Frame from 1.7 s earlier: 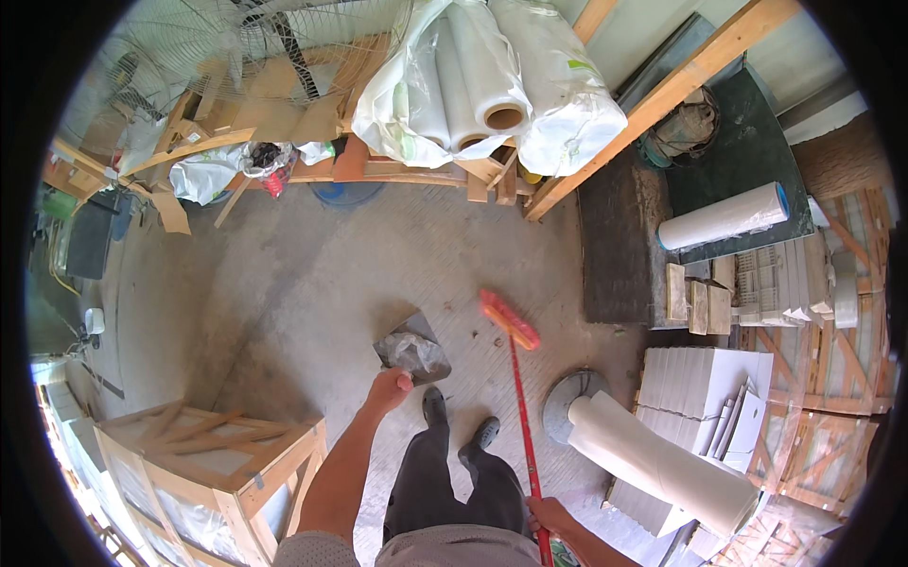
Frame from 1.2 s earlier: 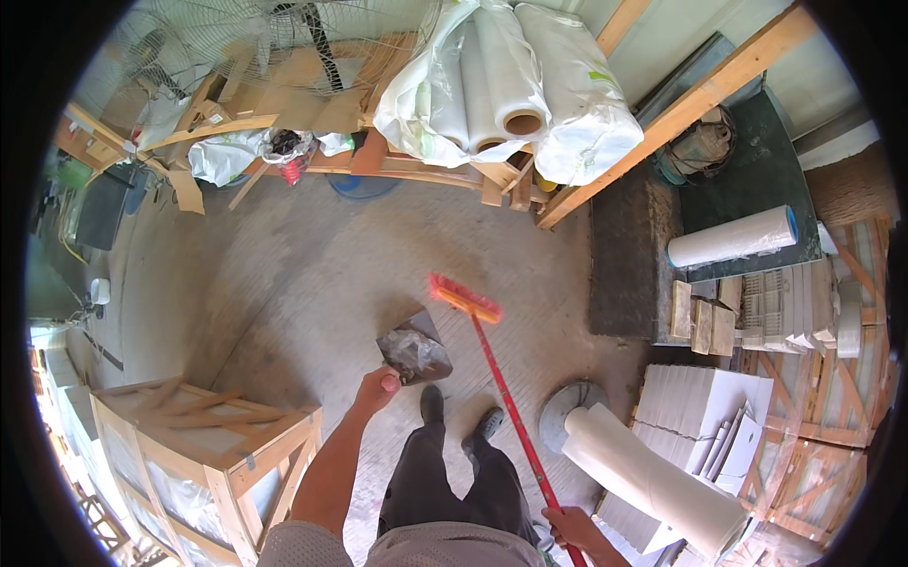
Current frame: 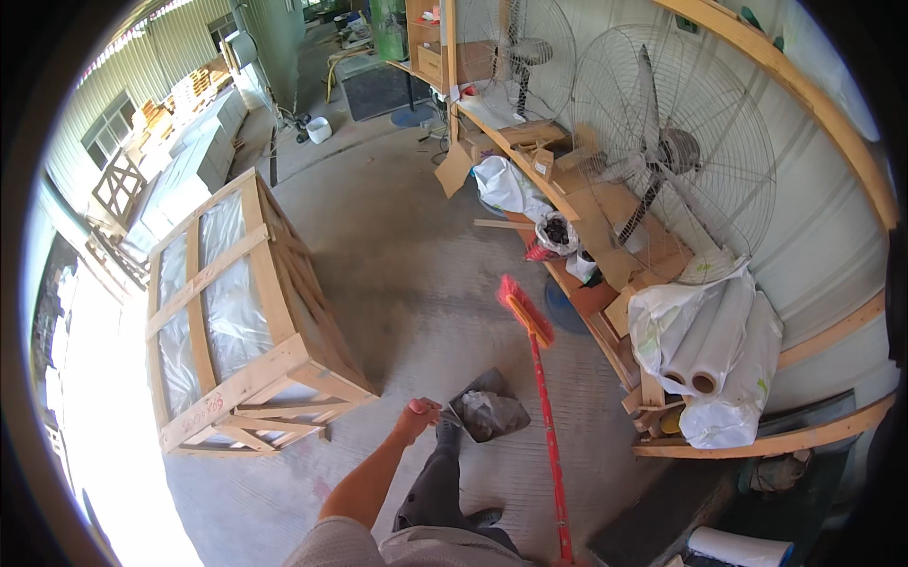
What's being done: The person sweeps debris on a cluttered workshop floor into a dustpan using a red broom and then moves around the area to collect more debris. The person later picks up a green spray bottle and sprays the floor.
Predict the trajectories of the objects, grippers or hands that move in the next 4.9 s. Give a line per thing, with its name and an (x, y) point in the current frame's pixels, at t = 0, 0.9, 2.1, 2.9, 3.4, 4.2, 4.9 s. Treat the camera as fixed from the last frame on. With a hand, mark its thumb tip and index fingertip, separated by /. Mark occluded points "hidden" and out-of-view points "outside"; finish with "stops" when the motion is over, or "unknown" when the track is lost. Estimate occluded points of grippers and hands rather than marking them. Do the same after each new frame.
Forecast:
red broom: (548, 414) (486, 266) (421, 168) (400, 132) (362, 142) (361, 123) (368, 111)
long-handled metal dustpan: (488, 408) (390, 251) (357, 169) (362, 147) (358, 148) (343, 134) (347, 134)
crumpled clear plastic bag: (490, 412) (392, 251) (363, 166) (366, 145) (356, 141) (343, 135) (350, 132)
left hand: (438, 411)/(440, 409) (347, 266)/(346, 266) (319, 179)/(318, 181) (348, 155)/(348, 157) (357, 154)/(356, 155) (331, 138)/(331, 140) (340, 136)/(340, 140)
right hand: (557, 559)/(555, 566) (544, 344)/(552, 356) (454, 187)/(461, 190) (407, 142)/(411, 146) (370, 135)/(370, 134) (383, 115)/(390, 117) (381, 108)/(386, 109)

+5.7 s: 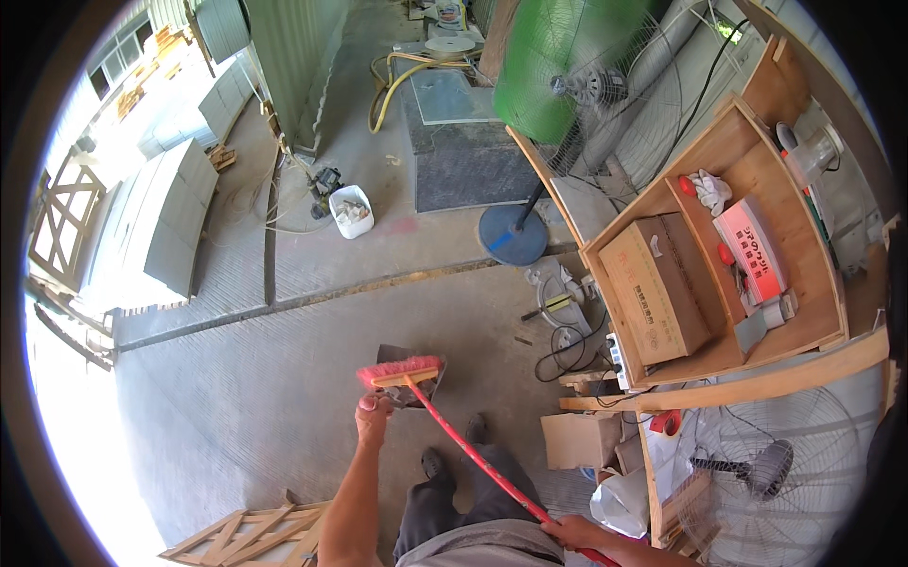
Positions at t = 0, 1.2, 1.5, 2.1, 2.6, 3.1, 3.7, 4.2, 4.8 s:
red broom: (467, 448) (520, 366) (535, 376) (536, 370) (539, 364) (497, 366) (467, 372) (439, 337) (422, 272)
long-handled metal dustpan: (406, 386) (468, 320) (468, 320) (470, 320) (443, 317) (433, 319) (426, 318) (407, 318) (386, 290)
crumpled clear plastic bag: (411, 393) (478, 315) (479, 317) (481, 316) (454, 308) (441, 312) (434, 314) (400, 315) (388, 288)
left hand: (386, 399)/(386, 397) (449, 340)/(448, 342) (453, 342)/(451, 340) (457, 338)/(454, 337) (428, 337)/(425, 337) (425, 341)/(422, 337) (424, 340)/(421, 337) (399, 336)/(397, 332) (363, 304)/(364, 307)
right hand: (542, 526)/(556, 540) (535, 445)/(533, 466) (534, 451)/(530, 472) (559, 459)/(557, 479) (550, 440)/(546, 460) (544, 449)/(546, 471) (499, 439)/(503, 461) (522, 436)/(533, 452) (539, 382)/(554, 389)

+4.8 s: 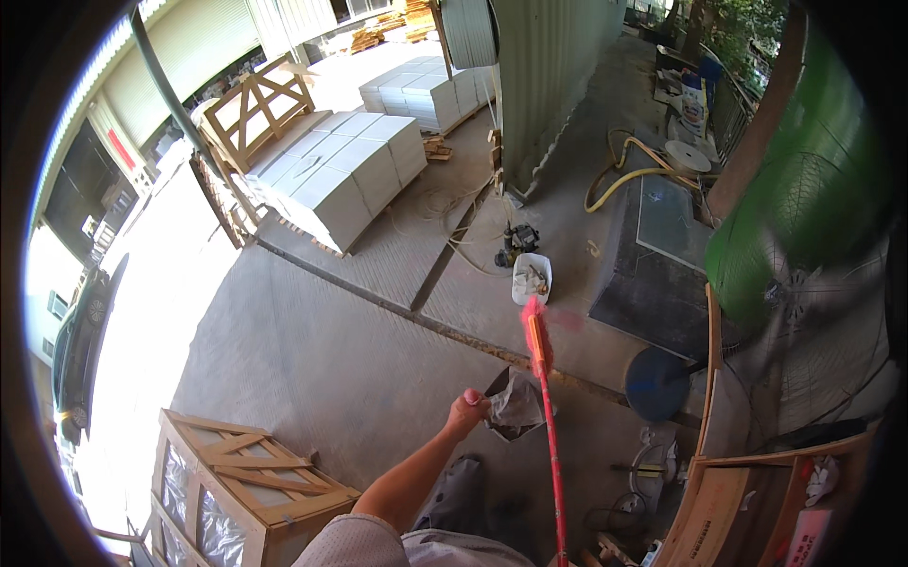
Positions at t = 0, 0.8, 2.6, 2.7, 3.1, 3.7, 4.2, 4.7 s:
red broom: (550, 422) (578, 296) (572, 212) (571, 208) (577, 173) (595, 145) (592, 122) (599, 113)
long-handled metal dustpan: (514, 404) (526, 296) (585, 148) (585, 143) (584, 113) (602, 95) (604, 79) (617, 65)
crumpled clear plastic bag: (516, 401) (590, 264) (592, 141) (592, 135) (591, 101) (610, 85) (610, 69) (622, 56)
left hand: (486, 403)/(486, 404) (502, 300)/(501, 301) (556, 138)/(555, 142) (555, 132)/(554, 136) (554, 100)/(552, 103) (573, 79)/(572, 82) (583, 64)/(581, 64) (602, 52)/(602, 53)
right hand: outside (579, 428)/(587, 439) (634, 274)/(640, 280) (633, 270)/(639, 276) (635, 235)/(640, 240) (650, 186)/(653, 191) (627, 154)/(631, 162) (606, 125)/(608, 136)

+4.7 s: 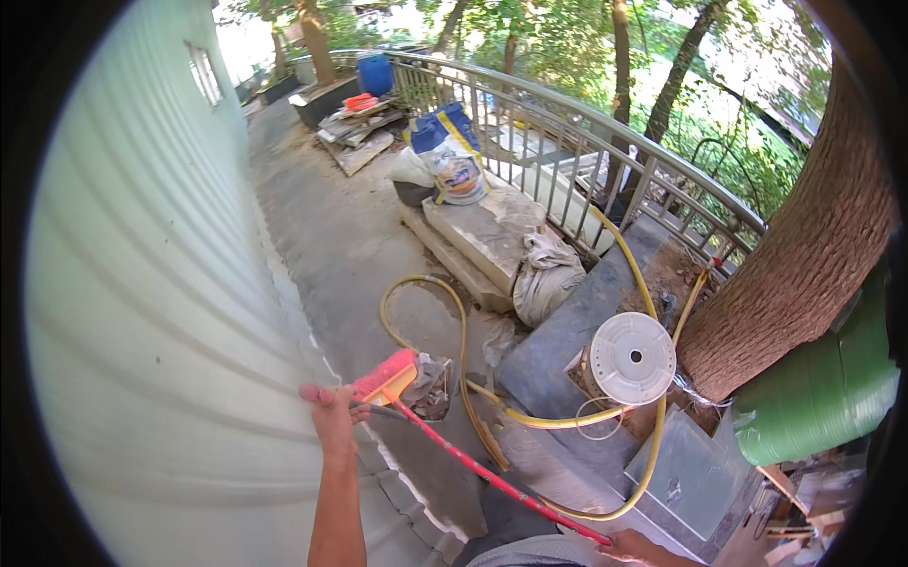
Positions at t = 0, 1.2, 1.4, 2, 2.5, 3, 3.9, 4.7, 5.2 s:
red broom: (468, 462) (481, 347) (462, 349) (432, 356) (468, 360) (434, 365) (548, 234) (746, 245) (744, 248)
long-handled metal dustpan: (423, 388) (456, 296) (458, 298) (468, 293) (454, 307) (457, 307) (562, 73) (755, 180) (777, 157)
crumpled clear plastic bag: (427, 380) (461, 295) (464, 294) (484, 293) (459, 300) (473, 307) (585, 55) hidden hidden
left hand: (347, 390)/(348, 392) (466, 287)/(463, 288) (471, 286)/(469, 288) (448, 281)/(445, 283) (462, 284)/(456, 286) (455, 275)/(448, 276) outside (719, 218)/(720, 218) (701, 246)/(706, 244)
right hand: (596, 550)/(606, 546) (445, 418)/(445, 440) (416, 408)/(402, 427) (401, 444)/(402, 466) (432, 413)/(424, 432) (397, 449)/(399, 458) (512, 428)/(526, 410) (681, 277)/(673, 283) (670, 269)/(663, 271)

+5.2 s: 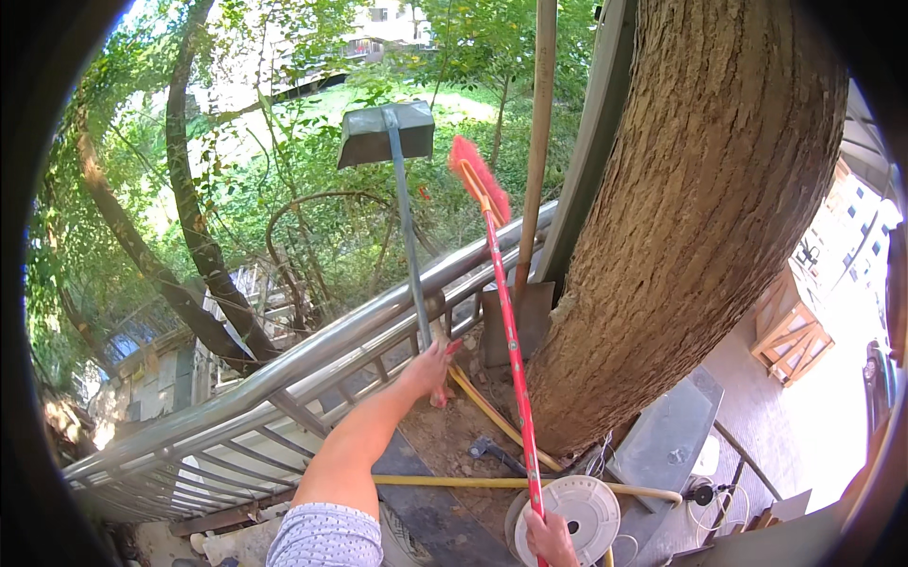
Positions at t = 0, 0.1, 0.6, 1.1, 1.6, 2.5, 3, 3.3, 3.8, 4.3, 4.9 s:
red broom: (512, 340) (513, 348) (536, 367) (414, 224) (391, 211) (444, 288) (464, 307) (457, 293) (485, 376) (380, 311) (387, 308)
long-handled metal dustpan: (387, 137) (391, 158) (390, 243) (307, 298) (304, 297) (305, 298) (314, 298) (266, 329) (213, 361) (226, 374) (228, 371)
left hand: (437, 378)/(435, 367) (429, 419)/(425, 407) (419, 503)/(415, 496) (454, 533)/(447, 530) (449, 540)/(443, 538) (472, 524)/(468, 520) (437, 540)/(435, 542) (452, 539)/(451, 538) (435, 548)/(428, 547) (439, 556)/(435, 558) (439, 551)/(435, 553)
right hand: (527, 514)/(530, 528) (537, 535)/(532, 542) (639, 540)/(656, 562) (454, 132)/(477, 144) (377, 184)/(376, 191) (469, 303)/(470, 316) (514, 436)/(523, 440) (555, 530)/(557, 530) (613, 412)/(604, 438) (414, 225)/(408, 233) (433, 300)/(435, 306)

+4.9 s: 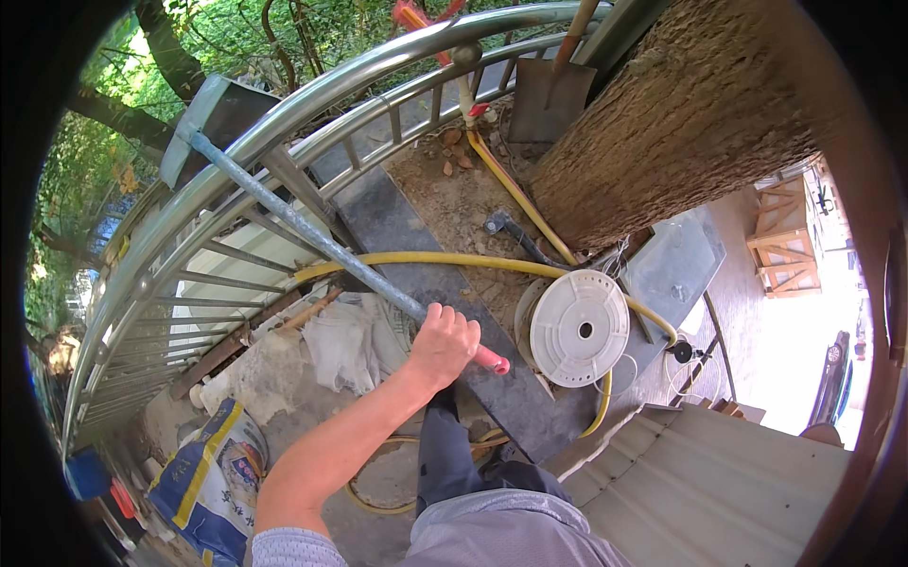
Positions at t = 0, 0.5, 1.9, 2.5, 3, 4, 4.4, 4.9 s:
red broom: (448, 11) outside (538, 60) (486, 336) (626, 469) (756, 401) (770, 379) (782, 340)
long-handled metal dustpan: (213, 130) (212, 128) (193, 136) (68, 261) outside (574, 414) (656, 376) hidden
left hand: (463, 338)/(459, 340) (466, 330)/(462, 331) (440, 325)/(435, 323) (378, 356)/(362, 346) (477, 471)/(457, 460) (567, 433)/(559, 443) (661, 373)/(653, 382) (743, 287)/(736, 290)
right hand: (512, 7)/(509, 17) (532, 5)/(530, 19) (611, 191)/(612, 198) (577, 519)/(583, 506) outside (719, 467)/(714, 472) (747, 420)/(744, 425) (769, 364)/(766, 368)

